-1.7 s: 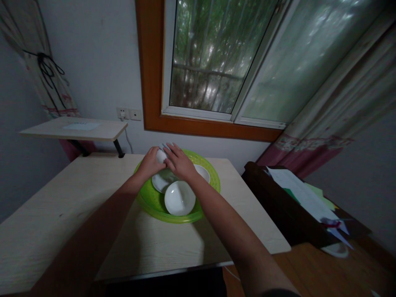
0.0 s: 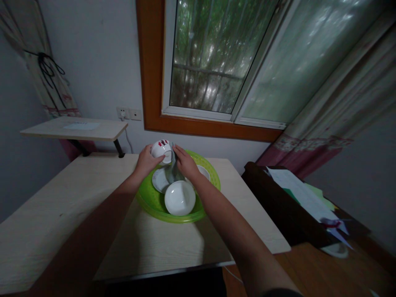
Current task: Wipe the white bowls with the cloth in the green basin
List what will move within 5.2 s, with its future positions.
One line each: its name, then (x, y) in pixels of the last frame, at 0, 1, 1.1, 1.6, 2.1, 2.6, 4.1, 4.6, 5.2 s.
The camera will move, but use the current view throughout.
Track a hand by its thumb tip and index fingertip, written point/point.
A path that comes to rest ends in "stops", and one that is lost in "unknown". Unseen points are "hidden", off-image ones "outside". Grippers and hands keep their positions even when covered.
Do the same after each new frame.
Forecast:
grey cloth: (171, 167) (163, 155) (170, 164) (165, 154) (174, 170) (169, 149) (170, 167) (167, 169) (166, 173)
left hand: (164, 156)/(157, 147) (166, 163)/(161, 152) (168, 164)/(162, 152) (166, 164)/(164, 155) (168, 164)/(163, 152) (166, 163)/(163, 153) (166, 160)/(158, 150) (165, 156)/(154, 147) (166, 158)/(156, 147)
right hand: (178, 159)/(170, 146) (172, 165)/(160, 153) (175, 161)/(167, 148) (166, 163)/(160, 153) (175, 154)/(174, 145) (167, 160)/(161, 151) (172, 156)/(168, 146) (175, 156)/(172, 146) (173, 158)/(178, 145)

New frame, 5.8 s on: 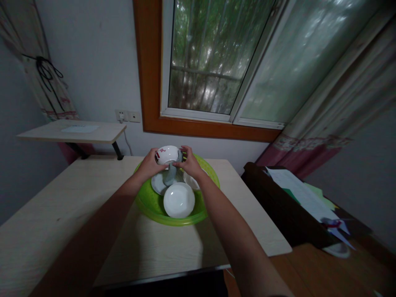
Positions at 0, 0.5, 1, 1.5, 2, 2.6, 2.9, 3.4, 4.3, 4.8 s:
white bowl with red pattern: (169, 155) (168, 158) (167, 157) (162, 155) (163, 155) (165, 155) (161, 155) (164, 153) (159, 150) (160, 151)
grey cloth: (171, 173) (177, 170) (175, 169) (170, 171) (171, 172) (174, 171) (169, 151) (172, 170) (169, 169) (168, 171)
left hand: (167, 166)/(160, 151) (169, 167)/(163, 154) (168, 166)/(162, 154) (165, 163)/(159, 153) (165, 164)/(161, 152) (166, 164)/(160, 152) (163, 163)/(160, 153) (166, 163)/(157, 151) (164, 158)/(152, 150) (165, 161)/(154, 151)
right hand: (173, 164)/(181, 147) (181, 152)/(183, 153) (178, 152)/(175, 150) (168, 159)/(165, 148) (170, 158)/(166, 148) (174, 155)/(173, 147) (164, 165)/(158, 154) (174, 156)/(173, 147) (169, 161)/(168, 147) (170, 158)/(168, 146)

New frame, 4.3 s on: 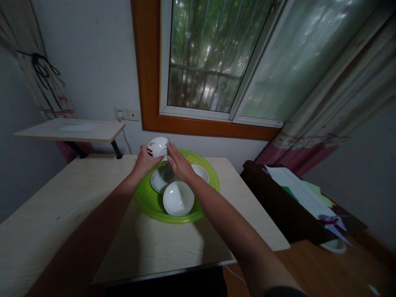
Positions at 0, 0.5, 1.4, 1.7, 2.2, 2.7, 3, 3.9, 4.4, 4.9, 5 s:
white bowl with red pattern: (158, 148) (159, 149) (165, 156) (164, 155) (162, 155) (165, 154) (160, 156) (164, 155) (163, 155) (160, 157) (160, 157)
grey cloth: (168, 167) (167, 169) (174, 171) (173, 171) (169, 171) (173, 171) (171, 149) (172, 172) (170, 171) (171, 149) (171, 149)
left hand: (163, 157)/(151, 148) (164, 159)/(153, 149) (166, 165)/(161, 155) (166, 165)/(161, 155) (167, 164)/(161, 154) (167, 165)/(161, 154) (163, 164)/(161, 156) (167, 164)/(160, 154) (167, 164)/(160, 154) (163, 163)/(160, 156) (162, 162)/(160, 156)
right hand: (168, 159)/(167, 145) (169, 157)/(167, 145) (173, 153)/(171, 146) (171, 155)/(170, 146) (168, 156)/(165, 147) (172, 155)/(172, 145) (162, 163)/(158, 150) (170, 157)/(168, 146) (169, 156)/(166, 147) (163, 164)/(157, 154) (162, 166)/(154, 156)

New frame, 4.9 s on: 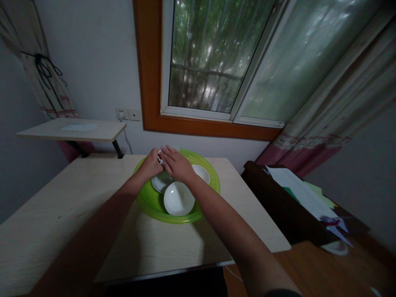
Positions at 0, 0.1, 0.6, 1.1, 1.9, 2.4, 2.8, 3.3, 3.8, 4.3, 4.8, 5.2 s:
white bowl with red pattern: (161, 157) (161, 157) (166, 153) (168, 151) (165, 152) stops
grey cloth: (173, 149) (173, 149) (175, 171) (174, 172) (174, 167) (173, 168) (178, 171) (179, 168) (174, 168) (176, 170) (171, 167) (173, 170)
right hand: (164, 164)/(158, 154) (163, 166)/(156, 156) (171, 157)/(172, 144) (171, 160)/(179, 143) (178, 159)/(180, 142) (181, 155)/(182, 154) (182, 156)/(182, 157) (185, 151)/(185, 154) (175, 156)/(170, 152) (177, 152)/(174, 149) (168, 161)/(164, 150) (172, 155)/(171, 145)

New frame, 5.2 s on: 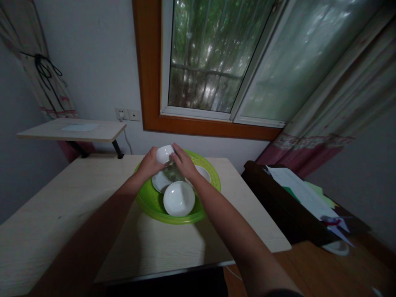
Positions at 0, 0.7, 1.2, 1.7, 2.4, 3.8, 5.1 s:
grey cloth: (173, 170) (176, 169) (176, 170) (164, 150) (164, 152) (172, 164) (174, 166)
left hand: (167, 164)/(161, 153) (167, 163)/(159, 148) (167, 163)/(162, 149) (163, 161)/(160, 148) (165, 161)/(161, 150) (164, 158)/(156, 147) (168, 160)/(161, 143)
right hand: (172, 155)/(171, 145) (172, 160)/(179, 143) (172, 161)/(176, 143) (169, 164)/(159, 151) (170, 161)/(161, 151) (177, 155)/(172, 147) (179, 152)/(179, 144)

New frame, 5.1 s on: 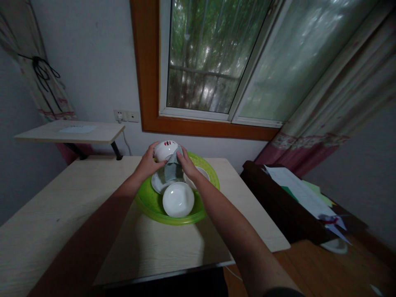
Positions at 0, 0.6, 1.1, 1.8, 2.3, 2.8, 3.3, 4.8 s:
left hand: (167, 161)/(160, 144) (166, 163)/(167, 147) (166, 163)/(164, 145) (165, 165)/(163, 151) (164, 164)/(163, 151) (164, 164)/(163, 151) (163, 165)/(163, 152) (163, 166)/(162, 154)
right hand: (178, 152)/(178, 145) (178, 152)/(179, 145) (177, 152)/(178, 145) (179, 153)/(179, 152) (175, 154)/(175, 152) (176, 154)/(177, 153) (174, 156)/(174, 155) (179, 155)/(178, 155)

